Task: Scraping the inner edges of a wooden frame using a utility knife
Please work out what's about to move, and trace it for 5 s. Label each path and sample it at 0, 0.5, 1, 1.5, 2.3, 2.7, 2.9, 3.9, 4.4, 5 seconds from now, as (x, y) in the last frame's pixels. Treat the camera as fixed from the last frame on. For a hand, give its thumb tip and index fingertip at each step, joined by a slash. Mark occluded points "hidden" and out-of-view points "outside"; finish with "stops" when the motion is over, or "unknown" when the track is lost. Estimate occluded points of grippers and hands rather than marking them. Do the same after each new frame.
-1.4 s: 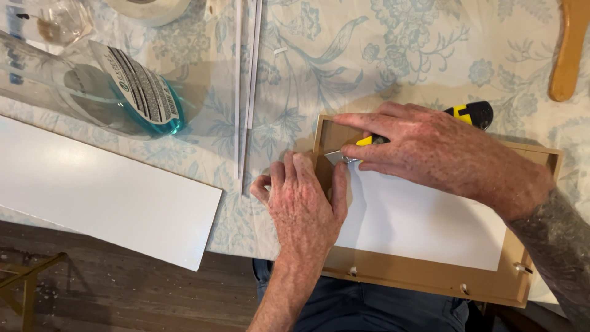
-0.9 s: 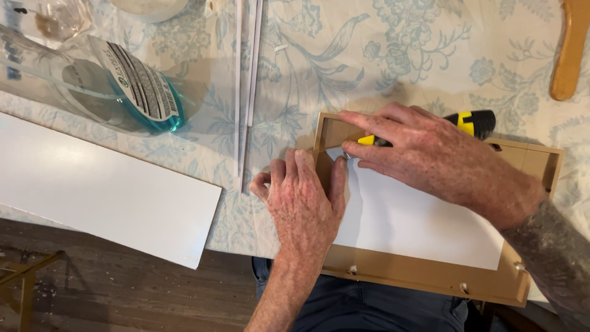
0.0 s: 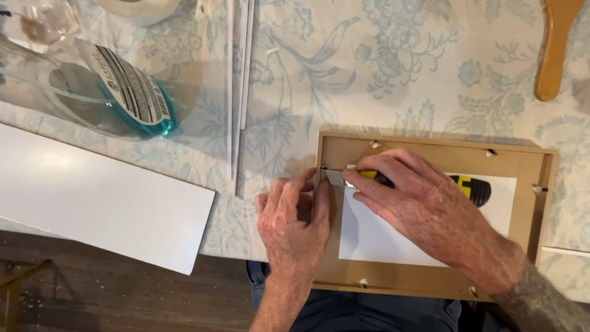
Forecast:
yellow and black utility knife: (410, 184) (406, 194) (407, 198) (406, 200) (406, 200) (407, 199) (405, 200) (405, 203) stops
left hand: (326, 183)/(317, 173) (332, 185)/(314, 162) (334, 186)/(314, 161) (333, 186)/(317, 163) stops
right hand: (363, 193)/(350, 173) (358, 199)/(346, 175) (357, 200)/(350, 175) (360, 198)/(351, 175) (358, 200)/(352, 178) stops

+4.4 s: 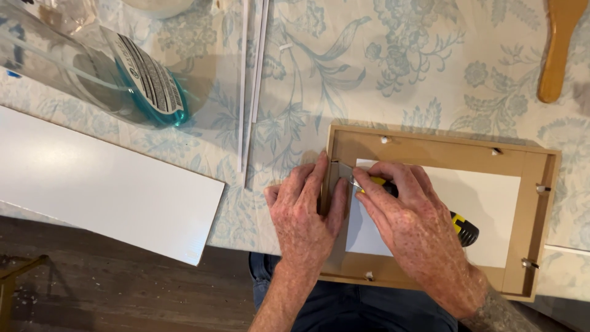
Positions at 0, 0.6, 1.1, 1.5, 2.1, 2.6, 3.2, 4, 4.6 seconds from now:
yellow and black utility knife: (409, 202) (410, 200) (410, 199) (412, 191) (410, 186) (414, 178) (423, 204) (410, 199) (412, 201)
left hand: (342, 180)/(326, 157) (343, 180)/(327, 156) (344, 180)/(327, 155) (348, 174)/(327, 155) (331, 157)/(327, 161) (347, 170)/(325, 163) (346, 144)/(341, 142) (340, 178)/(338, 173) (342, 177)/(339, 172)
right hand: (361, 196)/(357, 172) (361, 196)/(356, 169) (364, 196)/(358, 168) (361, 181)/(360, 161) (359, 179)/(357, 155) (361, 176)/(357, 152) (378, 198)/(385, 164) (363, 201)/(355, 169) (366, 190)/(356, 167)

